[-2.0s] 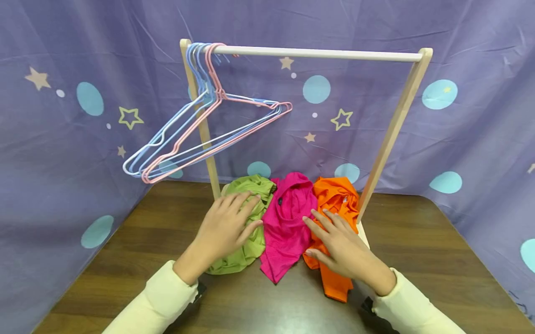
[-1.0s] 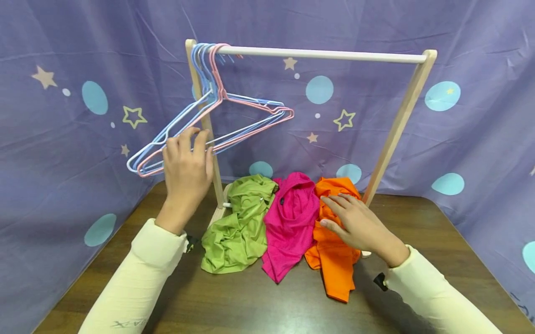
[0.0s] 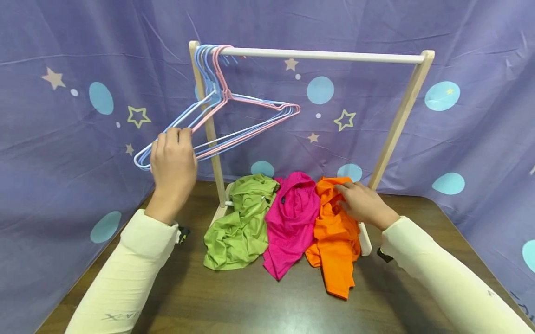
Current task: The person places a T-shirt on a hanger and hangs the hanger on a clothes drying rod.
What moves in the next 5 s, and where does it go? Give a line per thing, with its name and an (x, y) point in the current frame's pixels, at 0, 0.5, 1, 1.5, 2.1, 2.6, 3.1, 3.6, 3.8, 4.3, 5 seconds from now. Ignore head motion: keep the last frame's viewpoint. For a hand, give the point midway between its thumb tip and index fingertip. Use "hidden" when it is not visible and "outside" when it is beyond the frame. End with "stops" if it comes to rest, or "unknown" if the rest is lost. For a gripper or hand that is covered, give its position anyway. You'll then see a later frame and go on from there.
pink wire hanger: (228, 96) (229, 96) (236, 94) (241, 85) (260, 107) (274, 133) (271, 142) (274, 149) (278, 150) (281, 150) (293, 153)
left hand: (182, 135) (183, 137) (185, 130) (190, 123) (205, 143) (217, 164) (216, 170) (219, 176) (222, 177) (232, 181) (246, 186)
right hand: (331, 197) (337, 196) (333, 194) (328, 193) (327, 183) (328, 175) (335, 170) (334, 162) (334, 161) (338, 154) (333, 154)

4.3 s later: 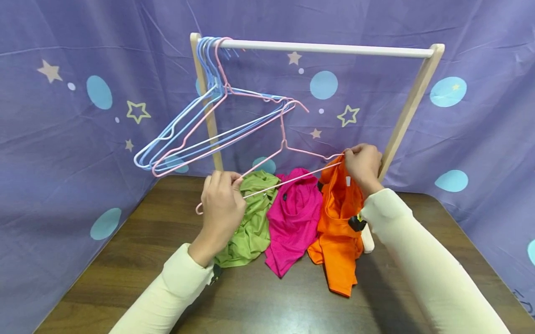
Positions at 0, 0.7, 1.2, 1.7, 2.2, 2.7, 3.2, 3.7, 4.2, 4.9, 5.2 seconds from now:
pink wire hanger: (284, 147) (297, 150) (288, 149) (286, 149) (294, 152) (282, 145) (283, 145) (281, 145) (287, 149) stops
orange T-shirt: (339, 225) (339, 225) (339, 224) (339, 224) (335, 227) (339, 222) (338, 222) (337, 223) (333, 225) (329, 223) (327, 222)
left hand: (234, 179) (248, 183) (241, 182) (240, 181) (246, 185) (237, 180) (236, 179) (235, 178) (240, 181) (244, 183) (245, 183)
right hand: (341, 151) (336, 151) (334, 155) (331, 158) (310, 167) (336, 149) (336, 152) (329, 154) (321, 155) (317, 152) (309, 151)

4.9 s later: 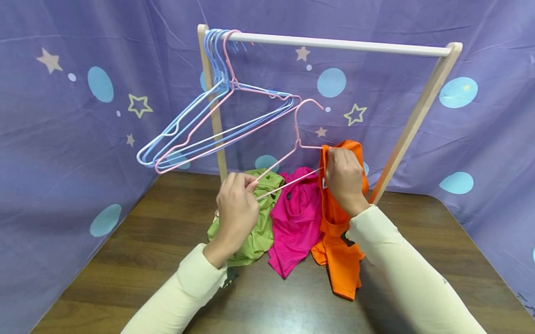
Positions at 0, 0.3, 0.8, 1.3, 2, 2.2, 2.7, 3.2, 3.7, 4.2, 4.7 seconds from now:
pink wire hanger: (298, 146) (298, 146) (299, 146) (300, 147) (302, 149) (304, 149) (312, 146) (316, 145) (318, 144) (318, 142) (326, 138)
right hand: (325, 151) (317, 150) (316, 146) (314, 148) (304, 150) (303, 150) (313, 148) (317, 147) (319, 147) (319, 146) (324, 143)

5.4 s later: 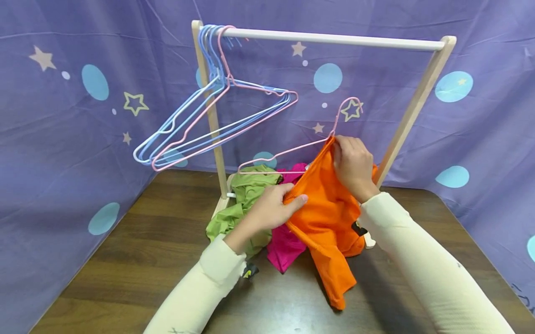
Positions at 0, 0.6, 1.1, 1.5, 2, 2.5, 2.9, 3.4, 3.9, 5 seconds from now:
pink wire hanger: (332, 135) (349, 134) (347, 137) (344, 140) (335, 140) (338, 138) (335, 138) (326, 143) (323, 144) (311, 147)
orange T-shirt: (327, 212) (308, 212) (307, 211) (306, 212) (305, 211) (303, 211) (303, 212) (302, 213) (301, 211) (295, 206)
left hand: (294, 200) (272, 180) (259, 182) (261, 181) (260, 173) (255, 182) (257, 183) (260, 183) (257, 174) (242, 171)
right hand: (329, 140) (344, 142) (345, 142) (340, 145) (333, 145) (334, 145) (333, 143) (324, 147) (322, 148) (331, 157)

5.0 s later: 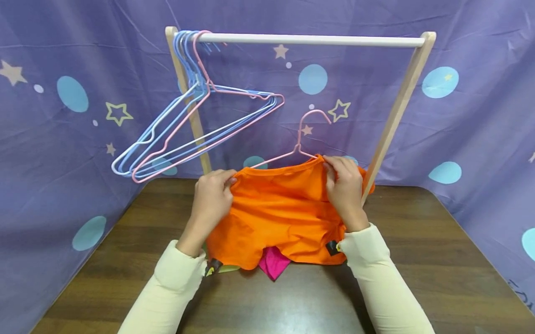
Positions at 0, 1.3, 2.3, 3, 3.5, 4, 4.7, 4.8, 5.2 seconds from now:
pink wire hanger: (298, 149) (291, 145) (291, 155) (307, 144) (309, 142) (309, 146) (309, 143) (309, 143) (298, 146)
left hand: (228, 177) (225, 176) (237, 180) (215, 173) (202, 174) (203, 184) (205, 173) (211, 172) (225, 174)

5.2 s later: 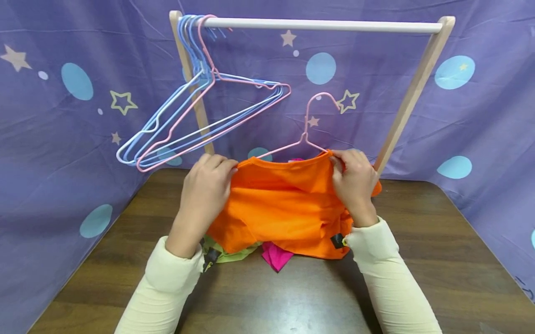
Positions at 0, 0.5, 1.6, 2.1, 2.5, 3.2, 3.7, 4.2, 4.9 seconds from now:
pink wire hanger: (304, 138) (294, 143) (286, 138) (285, 138) (290, 143) (300, 157) (299, 150) (309, 153) (314, 155)
left hand: (229, 166) (235, 170) (228, 166) (228, 166) (230, 169) (228, 176) (235, 174) (248, 181) (260, 189)
right hand: (326, 153) (319, 155) (326, 152) (330, 154) (333, 154) (335, 154) (323, 151) (300, 156) (308, 153)

